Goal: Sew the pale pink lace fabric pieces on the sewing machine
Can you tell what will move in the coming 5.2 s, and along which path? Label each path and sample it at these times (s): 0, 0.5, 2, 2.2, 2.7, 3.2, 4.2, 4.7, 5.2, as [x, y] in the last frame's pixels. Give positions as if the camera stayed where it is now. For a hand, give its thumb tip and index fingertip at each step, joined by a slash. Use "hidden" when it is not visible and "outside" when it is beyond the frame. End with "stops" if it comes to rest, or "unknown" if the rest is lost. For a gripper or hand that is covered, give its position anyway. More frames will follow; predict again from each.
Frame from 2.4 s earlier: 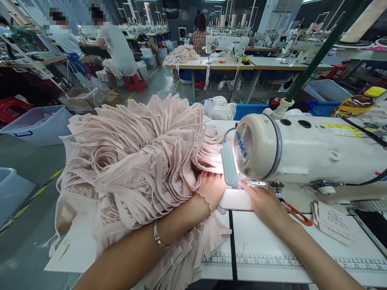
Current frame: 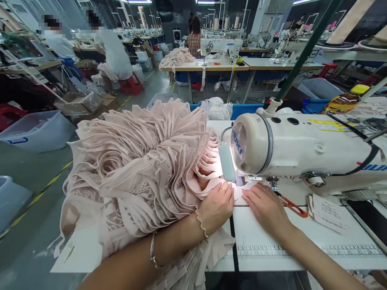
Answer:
pale pink lace fabric piece: [214, 185] [214, 186] [214, 188] [214, 189] [216, 189] [215, 188] [214, 178] [213, 175] [213, 175]
left hand: [230, 196]/[233, 188] [230, 199]/[235, 190] [234, 196]/[234, 200] [237, 198]/[239, 194] [238, 198]/[240, 192] [236, 195]/[238, 190] [226, 188]/[227, 193] [226, 188]/[228, 188] [232, 182]/[231, 187]
right hand: [248, 194]/[245, 196] [254, 191]/[249, 193] [249, 192]/[236, 185] [252, 190]/[237, 183] [255, 193]/[237, 182] [253, 191]/[237, 184] [253, 190]/[237, 185] [249, 191]/[235, 184] [251, 191]/[238, 185]

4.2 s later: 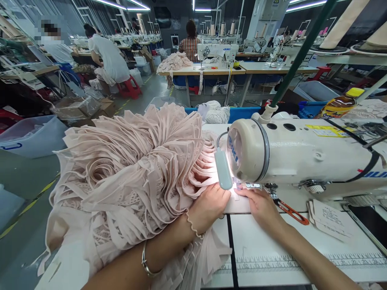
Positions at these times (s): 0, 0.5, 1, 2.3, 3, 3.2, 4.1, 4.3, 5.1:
pale pink lace fabric piece: [212, 184] [211, 181] [210, 181] [209, 187] [211, 182] [211, 180] [209, 172] [209, 168] [208, 168]
left hand: [224, 194]/[226, 199] [224, 194]/[226, 194] [230, 188]/[229, 193] [230, 200]/[230, 202] [219, 199]/[229, 200] [222, 197]/[229, 197] [226, 185]/[227, 186] [226, 185]/[227, 188] [228, 190]/[229, 184]
right hand: [252, 196]/[235, 191] [248, 197]/[233, 189] [250, 197]/[237, 190] [246, 200]/[236, 198] [249, 199]/[237, 200] [250, 198]/[237, 197] [249, 196]/[235, 188] [247, 192]/[237, 186] [255, 194]/[239, 185]

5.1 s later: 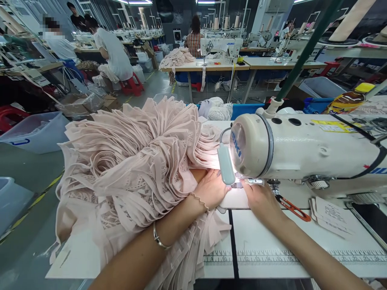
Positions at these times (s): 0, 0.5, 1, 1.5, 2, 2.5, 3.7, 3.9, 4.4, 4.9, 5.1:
pale pink lace fabric piece: [210, 164] [210, 165] [210, 165] [210, 165] [208, 174] [208, 174] hidden hidden hidden hidden hidden
pale pink lace fabric piece: hidden hidden hidden hidden [204, 209] [215, 209] [214, 185] [222, 186] [215, 183] [213, 191] [213, 190]
left hand: [230, 186]/[231, 180] [229, 186]/[230, 179] [229, 185]/[230, 176] [226, 179]/[226, 170] [195, 208]/[196, 212] [208, 228]/[207, 232] [226, 200]/[230, 201] [229, 204]/[235, 204] [233, 197]/[232, 193] [231, 204]/[233, 193] [232, 201]/[233, 191]
right hand: [257, 191]/[241, 181] [253, 194]/[237, 183] [254, 193]/[235, 180] [245, 188]/[236, 182] [223, 227]/[214, 226] [242, 239]/[228, 242] [286, 181]/[281, 182] [257, 190]/[256, 190] [255, 198]/[252, 199] stops

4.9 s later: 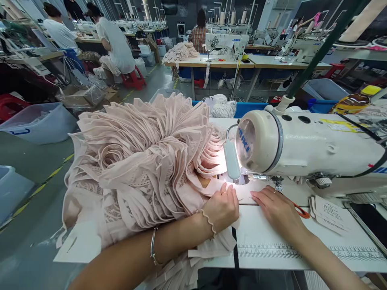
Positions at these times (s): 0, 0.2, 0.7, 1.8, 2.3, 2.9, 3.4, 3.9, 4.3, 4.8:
left hand: [232, 199]/[235, 189] [233, 197]/[235, 187] [231, 191]/[234, 184] [235, 193]/[235, 191] [240, 197]/[243, 189] [239, 195]/[241, 186] [238, 192]/[241, 184] [241, 198]/[241, 184] [239, 196]/[242, 190] [239, 195]/[241, 189]
right hand: [256, 195]/[253, 196] [256, 197]/[253, 196] [244, 185]/[243, 188] [242, 194]/[238, 186] [253, 189]/[238, 180] [254, 188]/[237, 180] [253, 187]/[238, 182] [252, 188]/[240, 185] [255, 190]/[239, 183] [255, 190]/[238, 183]

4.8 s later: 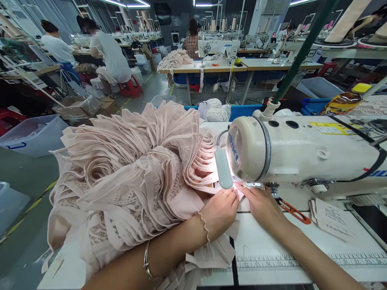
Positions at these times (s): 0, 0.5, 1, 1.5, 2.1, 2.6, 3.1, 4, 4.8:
pale pink lace fabric piece: [213, 190] [211, 189] [209, 189] [210, 175] [212, 179] [213, 181] [214, 180] [209, 173] [209, 170]
left hand: [236, 203]/[238, 195] [242, 211]/[238, 193] [242, 211]/[238, 190] [227, 182]/[231, 183] [227, 190]/[228, 192] [232, 198]/[229, 201] [230, 198]/[229, 200] [220, 195]/[231, 193] [226, 181]/[228, 187]
right hand: [254, 196]/[236, 188] [253, 195]/[238, 192] [250, 193]/[236, 189] [245, 195]/[236, 190] [245, 194]/[235, 188] [242, 197]/[240, 201] [247, 198]/[239, 198] [251, 198]/[238, 197] [251, 195]/[233, 186]

